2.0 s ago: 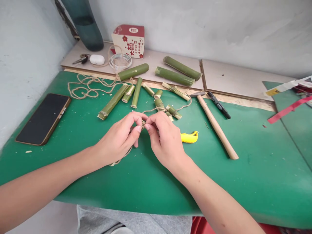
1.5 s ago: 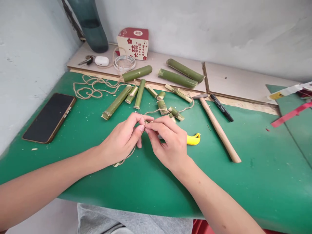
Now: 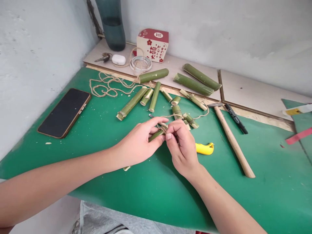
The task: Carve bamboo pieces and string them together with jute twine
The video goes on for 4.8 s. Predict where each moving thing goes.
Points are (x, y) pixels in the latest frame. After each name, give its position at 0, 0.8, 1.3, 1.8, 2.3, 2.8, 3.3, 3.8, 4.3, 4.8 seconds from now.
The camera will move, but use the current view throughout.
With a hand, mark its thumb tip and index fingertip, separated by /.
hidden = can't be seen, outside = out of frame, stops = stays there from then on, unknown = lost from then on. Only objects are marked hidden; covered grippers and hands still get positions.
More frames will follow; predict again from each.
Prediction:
twine-wrapped bamboo tube: (154, 136) (152, 136) (152, 139) (153, 138) (153, 137) (152, 137) (152, 139) (154, 139) (138, 173) (143, 163)
jute twine length: (165, 127) (168, 127) (166, 132) (166, 130) (167, 129) (168, 128) (170, 132) (168, 134) (169, 132) (169, 132)
left hand: (167, 136)/(171, 123) (167, 135)/(169, 126) (165, 138)/(171, 129) (165, 138)/(169, 128) (165, 137)/(169, 128) (165, 137)/(168, 127) (161, 137)/(172, 130) (165, 140)/(170, 135) (163, 131)/(162, 138) (170, 133)/(161, 142)
right hand: (168, 133)/(168, 138) (173, 134)/(174, 136) (169, 131)/(168, 141) (169, 136)/(169, 140) (169, 134)/(170, 138) (175, 131)/(171, 134) (173, 133)/(170, 142) (167, 137)/(170, 144) (165, 145)/(169, 151) (167, 142)/(169, 149)

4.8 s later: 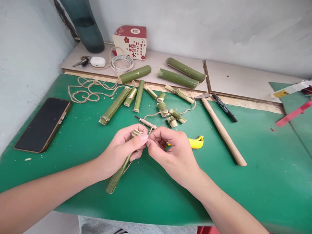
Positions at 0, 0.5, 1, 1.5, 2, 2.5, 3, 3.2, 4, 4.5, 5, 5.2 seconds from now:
twine-wrapped bamboo tube: (122, 168) (122, 168) (123, 163) (119, 177) (121, 164) (122, 168) (125, 164) (123, 167) (111, 183) (118, 179) (118, 177) (119, 175)
jute twine length: (150, 131) (150, 131) (144, 135) (147, 132) (146, 135) (150, 131) (148, 133) (149, 135) (152, 135) (152, 136) (147, 136) (148, 135)
left hand: (149, 133)/(143, 142) (148, 136)/(141, 144) (146, 126)/(145, 143) (150, 128)/(145, 146) (146, 120)/(144, 138) (146, 124)/(142, 142) (142, 125)/(145, 142) (145, 122)/(147, 140) (149, 136)/(150, 143) (152, 137)/(145, 146) (147, 139)/(139, 149) (146, 140)/(140, 148)
right hand: (149, 142)/(151, 149) (147, 146)/(149, 153) (148, 142)/(150, 149) (146, 139)/(152, 147) (148, 137)/(151, 143) (143, 138)/(152, 152) (144, 143)/(152, 160) (147, 145)/(159, 162) (156, 144)/(164, 157) (152, 150)/(167, 162) (145, 157)/(164, 166) (144, 158)/(161, 166)

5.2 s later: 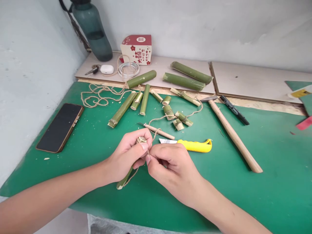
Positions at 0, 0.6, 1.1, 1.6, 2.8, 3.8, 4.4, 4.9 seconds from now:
twine-wrapped bamboo tube: (126, 177) (126, 178) (128, 155) (124, 151) (125, 158) hidden (128, 146) (24, 184)
left hand: (152, 142)/(146, 151) (155, 142)/(145, 153) (135, 121)/(140, 133) (124, 116)/(131, 120) (143, 120)/(144, 115) unknown
right hand: (150, 160)/(167, 169) (152, 158)/(171, 170) (167, 137)/(166, 162) (155, 140)/(156, 147) (181, 116)/(174, 119) unknown

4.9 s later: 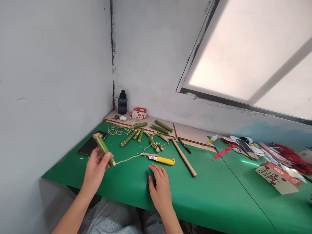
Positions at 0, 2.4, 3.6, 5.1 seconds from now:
twine-wrapped bamboo tube: (104, 150) (135, 115) (145, 141) (148, 140)
jute twine length: (136, 156) (131, 175) (127, 168) (127, 168)
long green bamboo tube: (129, 138) (129, 138) (129, 138) (138, 136)
left hand: (112, 152)/(109, 151) (140, 109)/(139, 116) (144, 153)/(147, 150) (137, 139)/(138, 134)

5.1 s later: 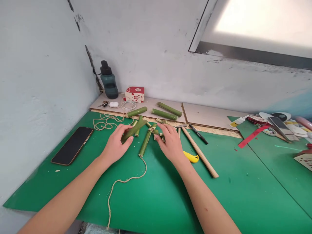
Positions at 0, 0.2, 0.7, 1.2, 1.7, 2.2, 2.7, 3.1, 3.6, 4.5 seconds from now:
long green bamboo tube: (134, 129) (141, 138) (140, 146) (141, 137) (139, 134) (122, 122) (121, 128) stops
short notched bamboo segment: (156, 135) (156, 135) (156, 135) (156, 135) (156, 135) (156, 135) (156, 136) (150, 144) (138, 160) (140, 157)
left hand: (131, 136)/(132, 129) (134, 140)/(138, 137) (138, 145)/(140, 139) (137, 141)/(136, 136) (135, 140)/(135, 135) (119, 128)/(118, 122) (120, 133)/(120, 127) (133, 140)/(136, 136) (134, 141)/(137, 138) (141, 164)/(133, 159)
right hand: (157, 134)/(156, 124) (155, 137)/(154, 126) (142, 152)/(140, 146) (154, 139)/(154, 131) (159, 134)/(158, 128) (157, 139)/(156, 129) (159, 141)/(154, 129) (145, 149)/(147, 131) (133, 170)/(133, 148) (146, 148)/(143, 143)

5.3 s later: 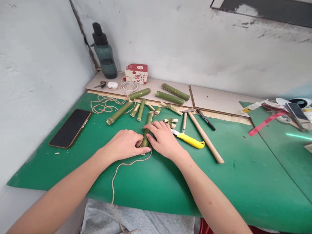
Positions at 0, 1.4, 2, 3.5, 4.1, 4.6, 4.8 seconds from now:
wood-handled carving chisel: (185, 122) (185, 122) (185, 122) (185, 122) (185, 119) (177, 121) (173, 125)
short notched bamboo segment: (145, 142) (143, 149) stops
small bamboo node piece: (172, 125) (171, 124) (172, 127) (143, 131) (145, 121) (144, 126) (144, 126)
left hand: (148, 149)/(135, 148) (142, 134)/(139, 136) (143, 136)/(142, 137) (146, 136)/(145, 126) (150, 124)/(144, 120) (147, 127)/(143, 124) (148, 128)/(147, 125)
right hand: (149, 134)/(144, 129) (167, 121)/(161, 117) (171, 127)/(170, 124) (146, 133)/(146, 127) (182, 122)/(182, 117) (167, 125)/(168, 119) (164, 128)/(163, 123)

